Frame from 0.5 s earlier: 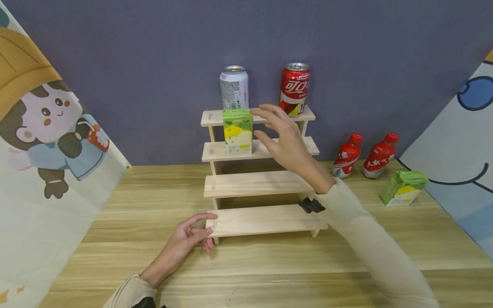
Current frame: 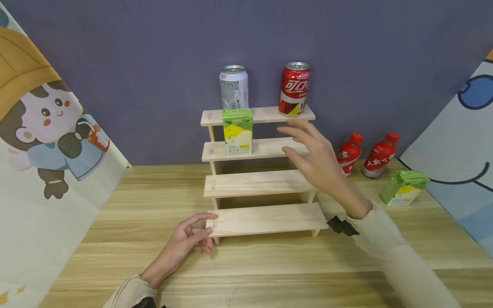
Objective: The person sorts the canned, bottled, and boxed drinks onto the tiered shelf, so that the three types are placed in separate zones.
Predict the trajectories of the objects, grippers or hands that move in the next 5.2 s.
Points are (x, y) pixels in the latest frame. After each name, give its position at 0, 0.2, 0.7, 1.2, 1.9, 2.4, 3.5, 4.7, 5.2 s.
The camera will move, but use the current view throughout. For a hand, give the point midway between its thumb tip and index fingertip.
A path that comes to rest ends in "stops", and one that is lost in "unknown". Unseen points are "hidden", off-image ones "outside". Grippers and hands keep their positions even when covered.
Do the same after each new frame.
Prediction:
right hand: (283, 139) (290, 146) (306, 163) (324, 172) (350, 171) (374, 169) (412, 176) stops

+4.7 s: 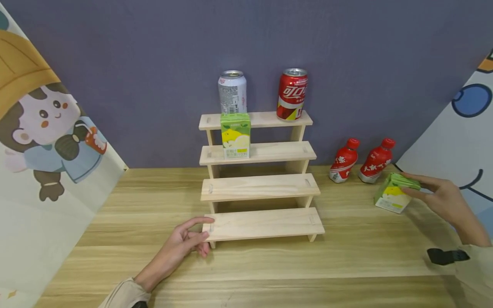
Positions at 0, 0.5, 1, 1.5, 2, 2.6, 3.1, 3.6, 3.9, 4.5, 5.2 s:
green and yellow juice carton: (397, 193) (396, 194) (389, 191) (384, 187) (371, 185) (358, 180) (351, 167) (346, 152) (345, 145) (333, 137) (309, 133)
right hand: (408, 181) (407, 182) (402, 180) (396, 176) (384, 176) (371, 173) (366, 161) (363, 146) (363, 139) (350, 128) (322, 122)

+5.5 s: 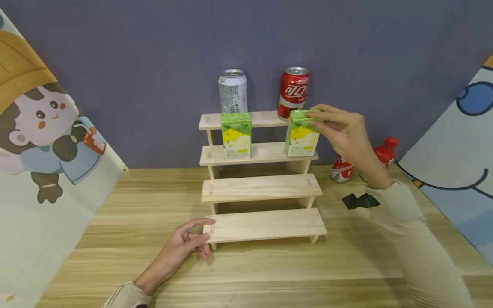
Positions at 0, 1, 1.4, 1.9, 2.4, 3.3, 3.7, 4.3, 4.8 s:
right hand: (314, 121) (315, 116) (319, 120) (327, 125) (338, 135) (358, 142) (357, 144) (355, 147) (355, 147)

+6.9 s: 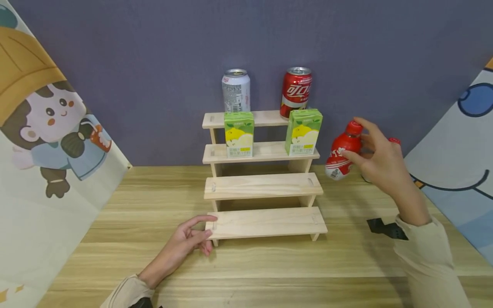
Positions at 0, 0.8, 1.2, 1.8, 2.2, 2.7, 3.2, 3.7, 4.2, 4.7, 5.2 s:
small red drink bottle: (344, 151) (318, 160) (298, 165) (262, 164) (248, 165) (240, 165) stops
right hand: (352, 136) (326, 148) (304, 154) (262, 152) (247, 151) (239, 151) (239, 149) (239, 148) (244, 150) (257, 160) (287, 160)

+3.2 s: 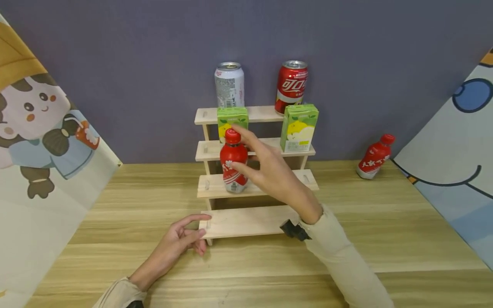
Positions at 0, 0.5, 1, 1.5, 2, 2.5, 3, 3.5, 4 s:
right hand: (233, 147) (233, 146) (238, 148) (252, 158) (283, 158) (322, 138) (353, 130) (376, 131) (396, 136)

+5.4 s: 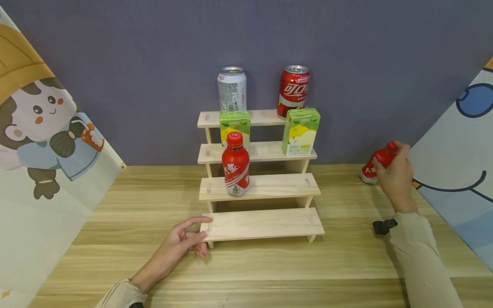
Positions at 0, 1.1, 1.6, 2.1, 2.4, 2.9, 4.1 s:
small red drink bottle: (377, 163) (360, 156) (358, 145) (353, 147) (348, 150) (334, 158) hidden
right hand: (391, 150) (370, 144) (360, 141) (355, 141) (351, 143) (335, 148) unknown

